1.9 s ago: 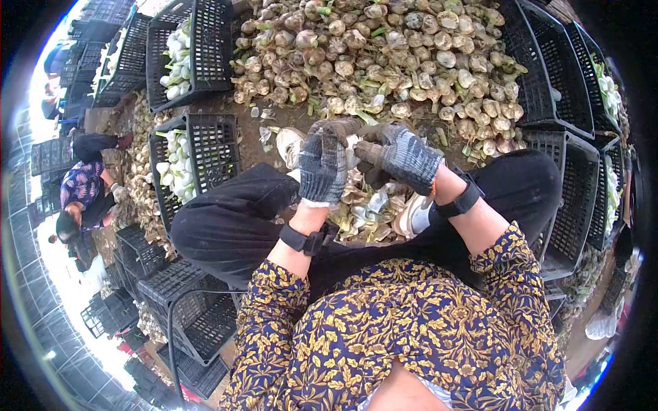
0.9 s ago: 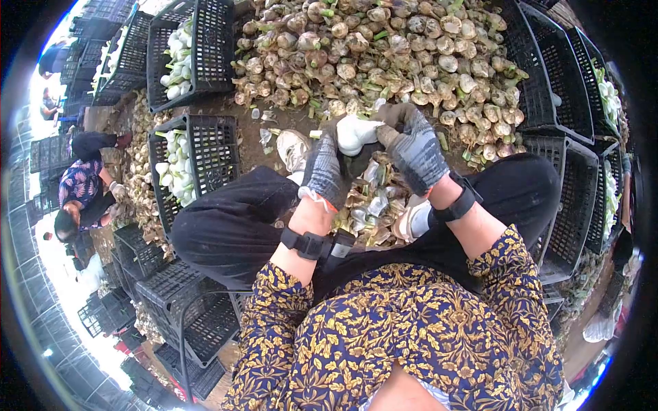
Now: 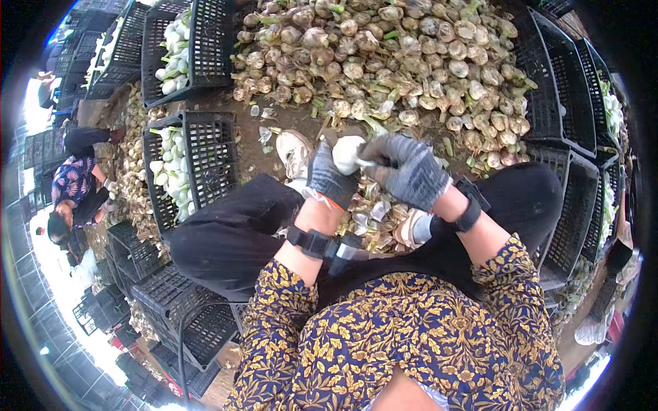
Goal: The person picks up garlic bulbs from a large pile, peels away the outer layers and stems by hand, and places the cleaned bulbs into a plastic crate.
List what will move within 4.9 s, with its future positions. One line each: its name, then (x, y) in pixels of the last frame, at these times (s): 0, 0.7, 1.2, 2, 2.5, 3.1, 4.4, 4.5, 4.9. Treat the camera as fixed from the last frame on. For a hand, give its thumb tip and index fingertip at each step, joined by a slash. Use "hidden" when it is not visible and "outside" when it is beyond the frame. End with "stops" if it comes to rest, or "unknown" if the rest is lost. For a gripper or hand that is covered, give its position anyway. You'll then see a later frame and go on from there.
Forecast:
garlic bulb: (347, 153) (282, 108) hidden hidden hidden hidden hidden hidden hidden
garlic bulb with green stem: hidden hidden hidden (387, 126) (393, 161) (382, 165) (382, 161) (383, 165) (379, 166)
left hand: (323, 131)/(349, 130) (265, 101)/(281, 92) (294, 59)/(286, 59) (389, 122)/(376, 117) (384, 154)/(372, 128) (369, 135)/(382, 132) (362, 143)/(365, 135) (361, 143)/(358, 134) (357, 149)/(364, 141)
right hand: (369, 171)/(366, 158) (362, 189)/(359, 175) (368, 185)/(362, 176) (395, 154)/(406, 125) (407, 148)/(402, 152) (405, 156)/(398, 148) (396, 144)/(394, 144) (395, 147)/(391, 148) (398, 154)/(390, 149)

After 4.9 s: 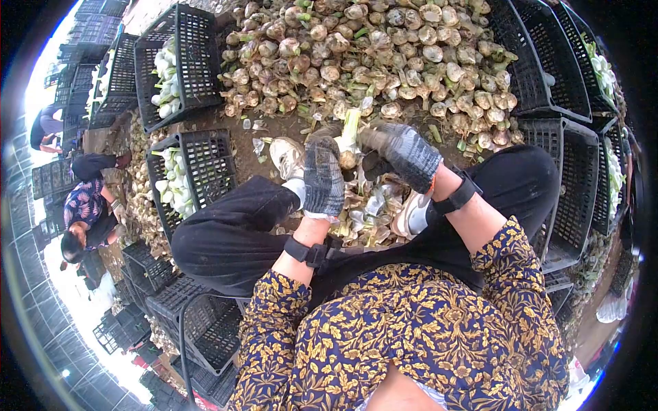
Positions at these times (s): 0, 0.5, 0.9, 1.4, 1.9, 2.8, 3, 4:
garlic bulb with green stem: (347, 157) (349, 155) (341, 150) (347, 144) (344, 140) (337, 155) (337, 155) (341, 146)
left hand: (324, 145)/(333, 137) (331, 138)/(334, 129) (319, 133)/(340, 130) (331, 137)/(344, 131) (326, 131)/(347, 128) (317, 132)/(327, 129) stops
right hand: (359, 143)/(357, 140) (363, 147)/(364, 146) (362, 133)/(356, 136) (368, 134)/(364, 132) (373, 123)/(366, 118) (342, 148)/(344, 158) (345, 150)/(348, 161) (362, 135)/(362, 125)

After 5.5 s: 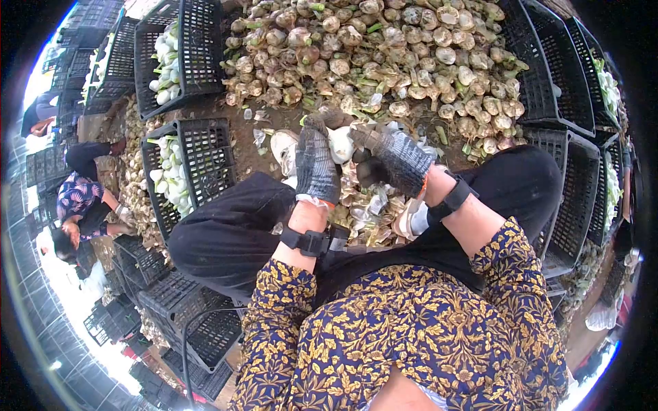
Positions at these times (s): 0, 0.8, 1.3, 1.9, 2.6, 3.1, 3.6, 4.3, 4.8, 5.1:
garlic bulb with green stem: (340, 144) (334, 141) (331, 143) (318, 129) hidden hidden hidden hidden hidden hidden
pinkish garlic bulb with green stem: (299, 37) (299, 37) (299, 37) (299, 37) (296, 33) (342, 76) (390, 162) (406, 183) (404, 158) (408, 150)
left hand: (309, 119)/(335, 116) (297, 117)/(330, 115) (299, 117)/(322, 117) (290, 115)/(308, 116) (309, 47)/(294, 30) (332, 54)/(317, 53) (396, 147)/(382, 120) (392, 177)/(393, 145) (404, 167)/(408, 147) (413, 147)/(415, 139)
right hand: (355, 131)/(354, 148) (351, 142)/(346, 147) (355, 151)/(352, 139) (357, 173)/(358, 161) (357, 154)/(350, 148) (374, 123)/(380, 95) (408, 152)/(409, 153) (432, 194)/(432, 174) (436, 162)/(426, 159) (446, 146)/(438, 143)

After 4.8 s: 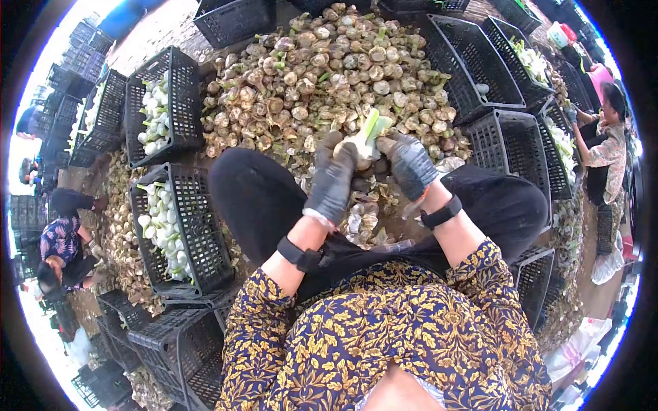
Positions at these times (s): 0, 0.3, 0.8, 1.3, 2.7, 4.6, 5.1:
left hand: (351, 144)/(354, 138) (359, 142)/(362, 141) (356, 143)/(353, 142) (328, 128)/(343, 124) (346, 132)/(346, 134) (272, 85)/(272, 89) (309, 113)/(298, 103)
right hand: (378, 146)/(371, 149) (384, 138)/(380, 141) (386, 144)/(384, 146) (419, 133)/(410, 132) (376, 148)/(380, 148) (335, 171)/(335, 170) (347, 142)/(349, 147)

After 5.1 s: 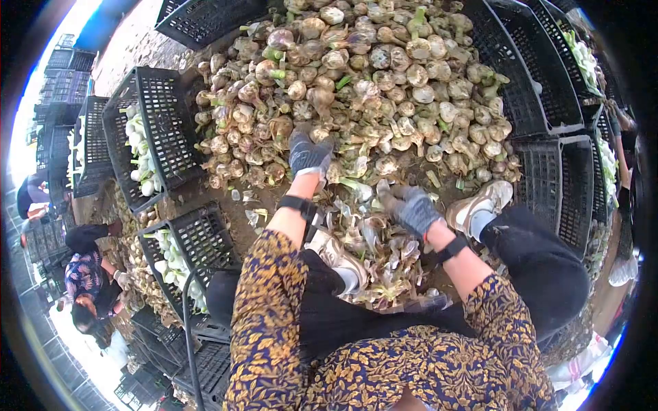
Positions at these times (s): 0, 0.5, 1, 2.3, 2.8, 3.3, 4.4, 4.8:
garlic bulb with short green stem: (319, 135) (362, 210) (364, 222) (364, 215) (366, 227) (359, 227) (350, 209) (344, 228)
left hand: (327, 140)/(311, 127) (372, 228)/(356, 194) (380, 246)/(355, 208) (351, 213)/(367, 199) (362, 231)/(373, 206) (350, 214)/(366, 207) (321, 195)/(329, 179) (321, 206)/(339, 203)
right hand: (383, 197)/(384, 193) (383, 207)/(378, 207) (389, 224)/(386, 209) (384, 213)/(384, 204) (403, 212)/(390, 217) (385, 223)/(380, 217) (360, 235)/(365, 216) (362, 234)/(366, 225)

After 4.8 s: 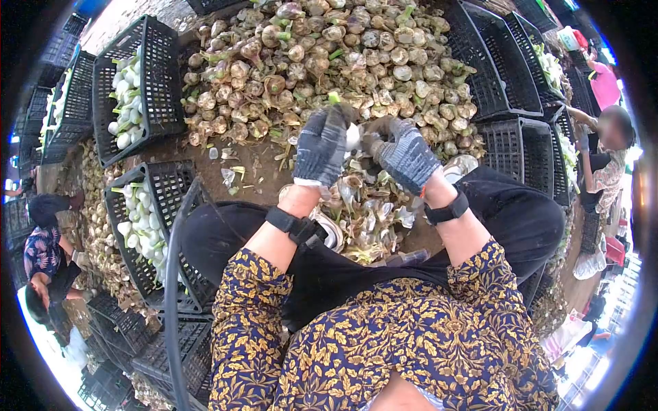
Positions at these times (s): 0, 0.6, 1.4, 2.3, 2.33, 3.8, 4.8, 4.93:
garlic bulb with short green stem: (350, 137) (350, 141) (347, 124) (221, 127) (191, 135) hidden hidden hidden
reddish-brown garlic bulb with green stem: hidden hidden hidden hidden hidden (365, 107) (354, 142) (358, 144)
left hand: (333, 110)/(345, 117) (340, 116)/(346, 117) (329, 102)/(339, 103) (182, 108)/(201, 95) (155, 119)/(173, 102) (358, 104)/(348, 101) (330, 119)/(360, 127) (328, 114)/(355, 126)
right hand: (368, 140)/(367, 138) (363, 138)/(357, 140) (401, 113)/(401, 95) (342, 185)/(334, 175) (344, 182)/(336, 173) (367, 126)/(375, 104) (381, 136)/(377, 134) (379, 128)/(371, 130)

